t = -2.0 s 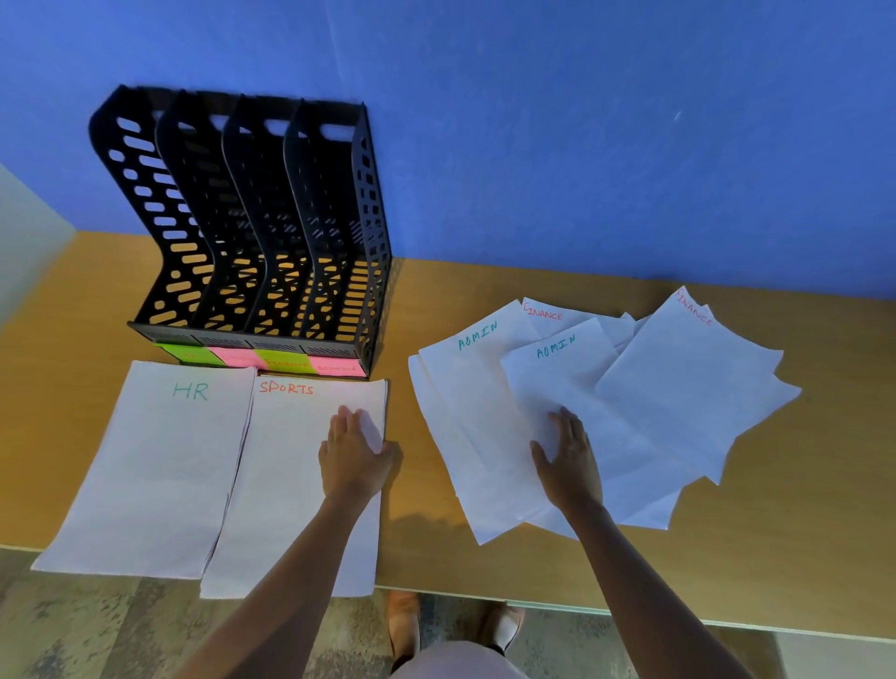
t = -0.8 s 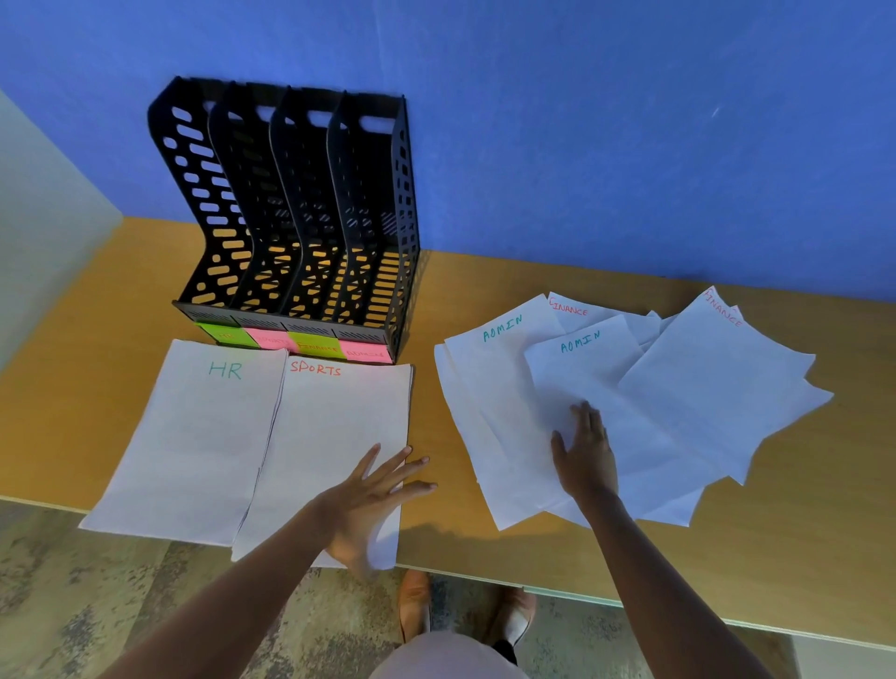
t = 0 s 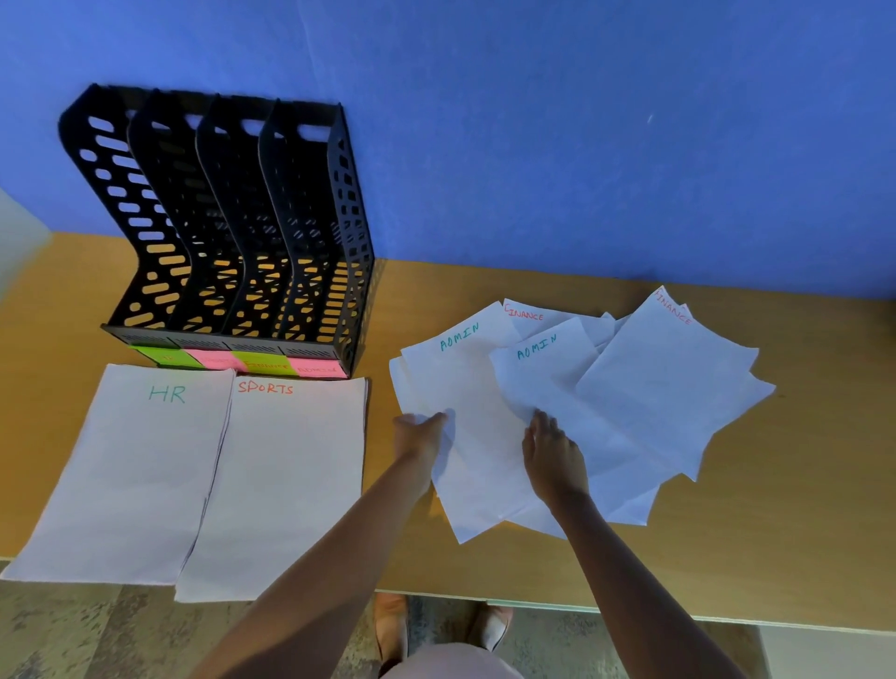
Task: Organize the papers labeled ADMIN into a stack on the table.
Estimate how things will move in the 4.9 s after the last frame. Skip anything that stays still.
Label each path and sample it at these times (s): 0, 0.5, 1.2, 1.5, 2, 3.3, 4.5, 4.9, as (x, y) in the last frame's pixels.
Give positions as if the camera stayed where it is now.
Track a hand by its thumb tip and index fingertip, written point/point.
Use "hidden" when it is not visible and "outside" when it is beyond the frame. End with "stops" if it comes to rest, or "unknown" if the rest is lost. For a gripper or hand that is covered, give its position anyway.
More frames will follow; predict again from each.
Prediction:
stack of white papers labeled ADMIN: (487, 409) (493, 410) (506, 419) (499, 410) (486, 422) (527, 443) (517, 435) (521, 438)
left hand: (448, 416)/(436, 426) (459, 409)/(459, 425) (436, 414)/(450, 424) (432, 395)/(452, 412) (442, 423)/(446, 434) (425, 408)/(417, 410) (453, 374)/(457, 387) (475, 400)/(463, 393)
right hand: (532, 427)/(538, 418) (522, 412)/(527, 413) (459, 420)/(459, 417) (459, 427)/(459, 413) (494, 417)/(525, 387) (581, 443)/(591, 439) (591, 401)/(573, 406) (564, 432)/(567, 420)

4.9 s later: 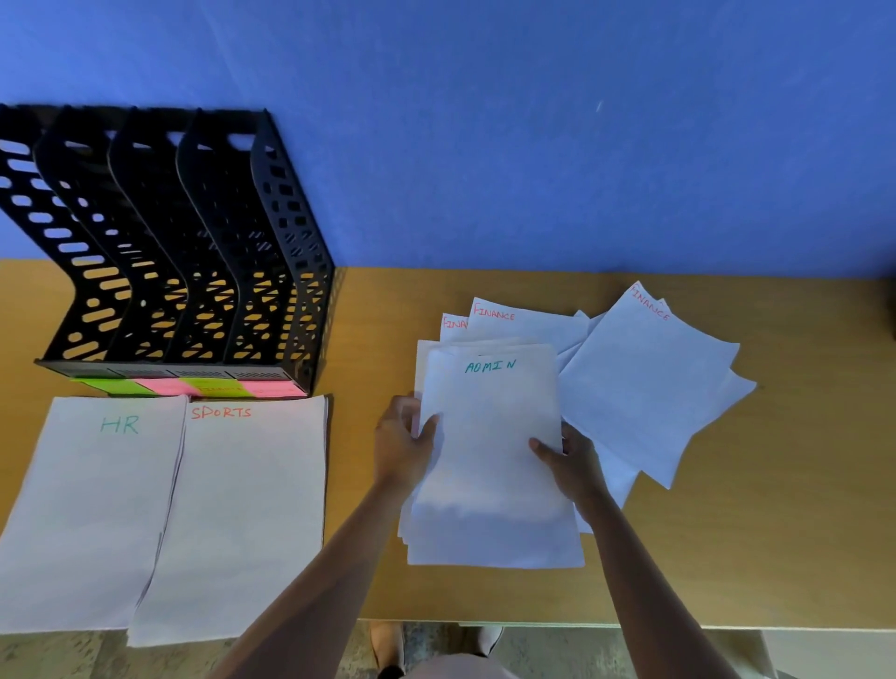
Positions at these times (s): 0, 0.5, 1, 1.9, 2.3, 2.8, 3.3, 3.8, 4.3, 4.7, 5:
stack of white papers labeled ADMIN: (490, 448) (474, 444) (463, 458) (465, 416) (457, 390) (450, 402) (366, 393) (349, 485) (386, 493) (394, 496) (395, 495)
stack of white papers labeled FINANCE: (627, 385) (627, 385) (627, 385) (627, 385) (627, 385) (627, 385) (627, 385) (566, 419) (616, 420) (624, 422) (624, 422)
left hand: (437, 413)/(424, 406) (439, 426)/(429, 409) (429, 439)/(420, 423) (441, 407)/(425, 377) (435, 410)/(415, 389) (434, 408)/(413, 382) (332, 392)/(311, 385) (318, 467)/(297, 475) (350, 473)/(336, 476) (360, 475)/(338, 468) (360, 479)/(322, 424)
right hand: (532, 440)/(537, 427) (535, 421)/(527, 414) (567, 439)/(588, 400) (499, 419)/(499, 407) (485, 420)/(497, 394) (486, 425)/(489, 407) (502, 402)/(484, 388) (415, 471)/(423, 433) (480, 471)/(490, 437) (484, 474)/(494, 437) (492, 454)/(500, 419)

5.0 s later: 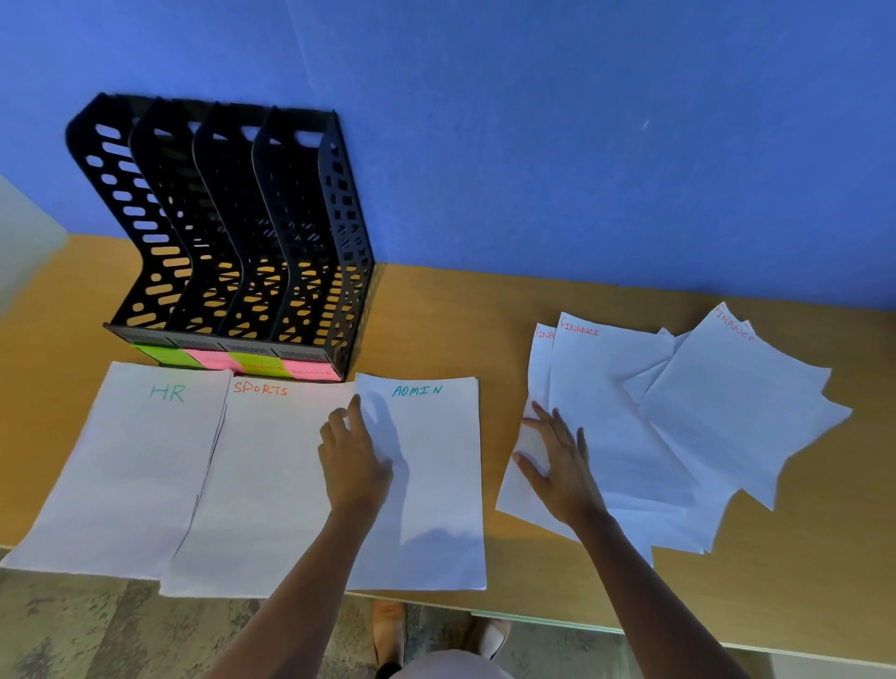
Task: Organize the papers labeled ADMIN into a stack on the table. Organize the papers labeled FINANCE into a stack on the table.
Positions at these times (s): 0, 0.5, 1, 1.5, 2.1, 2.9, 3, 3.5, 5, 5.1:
stack of white papers labeled FINANCE: (651, 428) (651, 428) (639, 436) (638, 432) (643, 429) (593, 437) (587, 439) (587, 445) (569, 453) (568, 452)
left hand: (386, 463)/(356, 406) (446, 441)/(428, 404) (531, 436)/(523, 425) (544, 426)/(543, 427) (569, 420)/(564, 426) (512, 427)/(506, 427) (508, 424)/(506, 424) (521, 438)/(515, 428) (508, 446)/(500, 430) (507, 446)/(500, 430)
right hand: (516, 450)/(525, 419) (583, 443)/(617, 400) (546, 473)/(578, 420) (550, 453)/(593, 420) (573, 449)/(579, 426) (542, 439)/(568, 419) (541, 439)/(566, 420) (652, 439)/(657, 416) (631, 456)/(639, 430) (659, 459)/(675, 428)

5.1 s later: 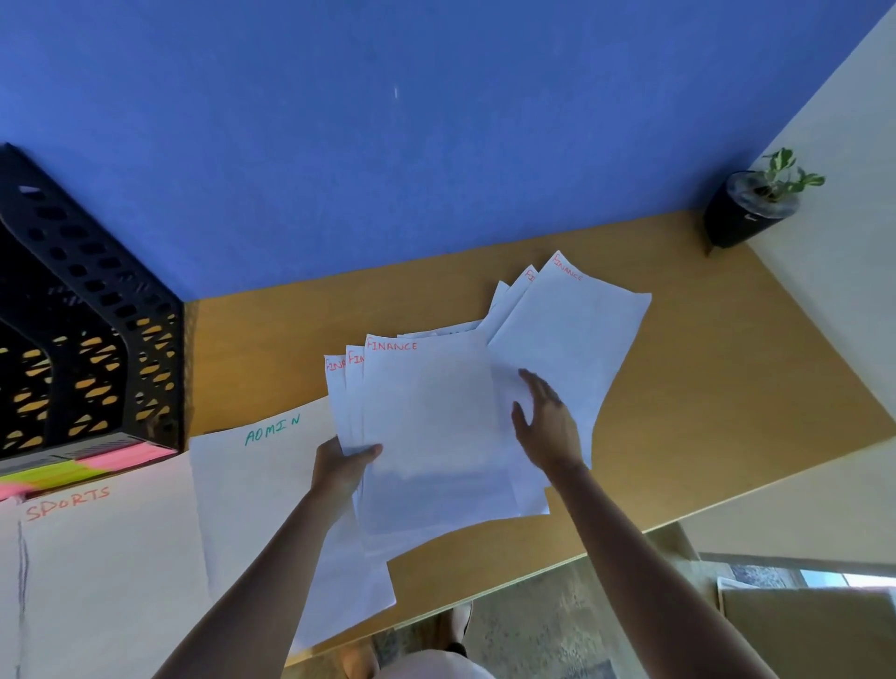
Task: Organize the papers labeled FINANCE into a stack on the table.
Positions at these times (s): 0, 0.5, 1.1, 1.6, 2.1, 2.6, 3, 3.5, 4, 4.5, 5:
stack of white papers labeled FINANCE: (434, 437) (432, 437) (432, 426) (428, 442) (427, 439) (428, 440) (420, 435) (431, 429) (433, 412) (451, 313) (437, 363)
left hand: (382, 450)/(373, 436) (376, 453)/(372, 441) (376, 438)/(376, 445) (383, 453)/(373, 445) (385, 450)/(374, 441) (384, 450)/(375, 442) (351, 405)/(364, 425) (387, 424)/(385, 415) (403, 414)/(394, 394) (418, 341)/(389, 321) (417, 363)/(368, 342)
right hand: (521, 407)/(527, 373) (536, 390)/(525, 359) (458, 496)/(432, 471) (465, 475)/(463, 444) (538, 415)/(537, 381) (538, 411)/(507, 375) (472, 492)/(447, 476) (485, 413)/(512, 392) (466, 397)/(494, 374) (472, 348)/(479, 338) (467, 374)/(481, 349)

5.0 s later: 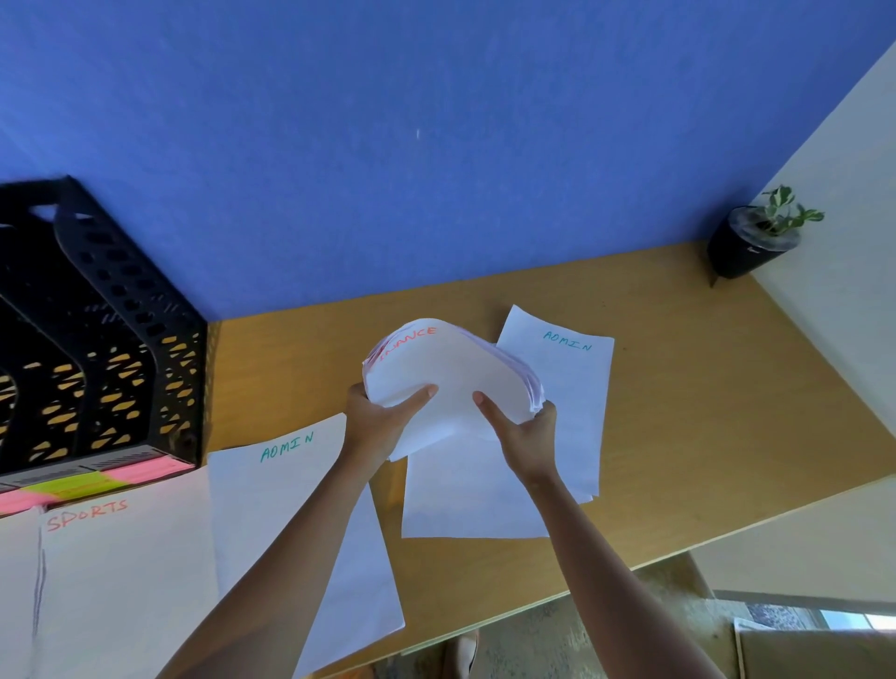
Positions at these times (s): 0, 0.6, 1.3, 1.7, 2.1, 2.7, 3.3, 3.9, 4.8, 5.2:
stack of white papers labeled FINANCE: (451, 384) (446, 393) (326, 439) (383, 494) (429, 514) (460, 512) (486, 518) stops
thin stack of white papers labeled ADMIN: (511, 441) (511, 441) (511, 430) (547, 423) (590, 426) (592, 426) (586, 427) (580, 395) (502, 453) (517, 446)
left hand: (431, 383)/(384, 363) (433, 393)/(397, 376) (321, 427)/(320, 407) (377, 462)/(366, 448) (405, 473)/(390, 469) (417, 496)/(384, 434) (420, 493)/(426, 455) (448, 423)/(436, 432) (431, 450)/(440, 439) (428, 437)/(437, 437)
right hand: (479, 394)/(493, 370) (473, 407)/(495, 375) (413, 481)/(414, 428) (472, 455)/(467, 417) (510, 461)/(511, 419) (549, 428)/(579, 398) (630, 413)/(636, 413) (626, 384)/(638, 406) (577, 437)/(572, 398) (536, 446)/(521, 408)

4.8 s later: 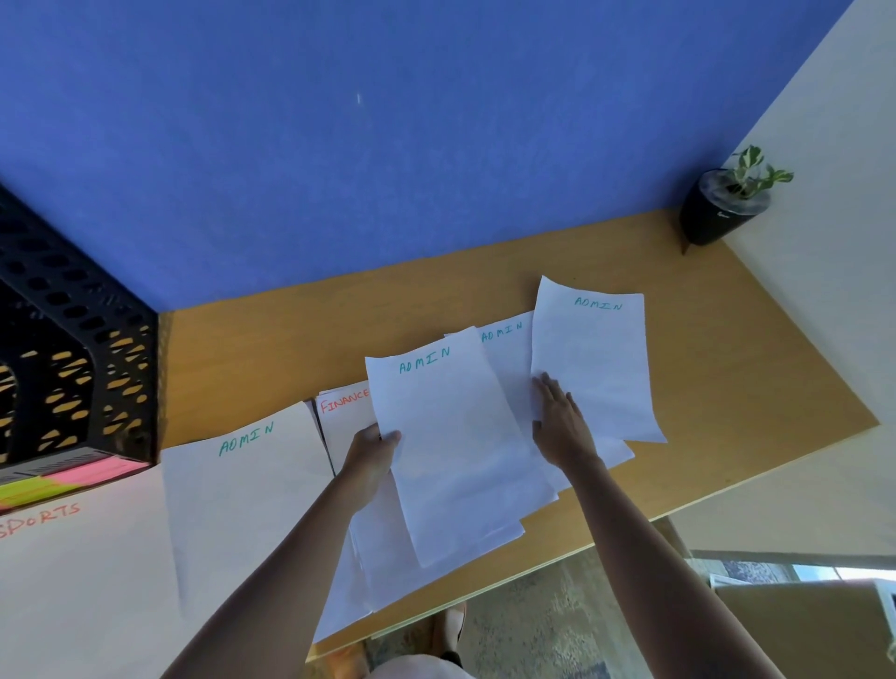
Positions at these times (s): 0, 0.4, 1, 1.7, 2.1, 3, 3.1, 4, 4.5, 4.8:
thin stack of white papers labeled ADMIN: (469, 434) (482, 427) (454, 433) (469, 437) (455, 441) (462, 434) (460, 428) (439, 398) (355, 450) (288, 498)
left hand: (397, 435)/(406, 423) (394, 421)/(403, 421) (409, 440)/(406, 428) (404, 441)/(404, 424) (403, 439)/(407, 425) (408, 425)/(405, 416) (408, 421)/(409, 408) (411, 407)/(398, 390) (321, 427)/(308, 429) (241, 490)/(230, 493)
right hand: (545, 414)/(541, 375) (502, 426)/(485, 388) (483, 435)/(490, 411) (575, 383)/(591, 382) (648, 343)/(645, 351) (499, 429)/(524, 402) (501, 417)/(535, 384) (458, 403)/(469, 390) (388, 415)/(398, 395) (323, 472)/(333, 442)

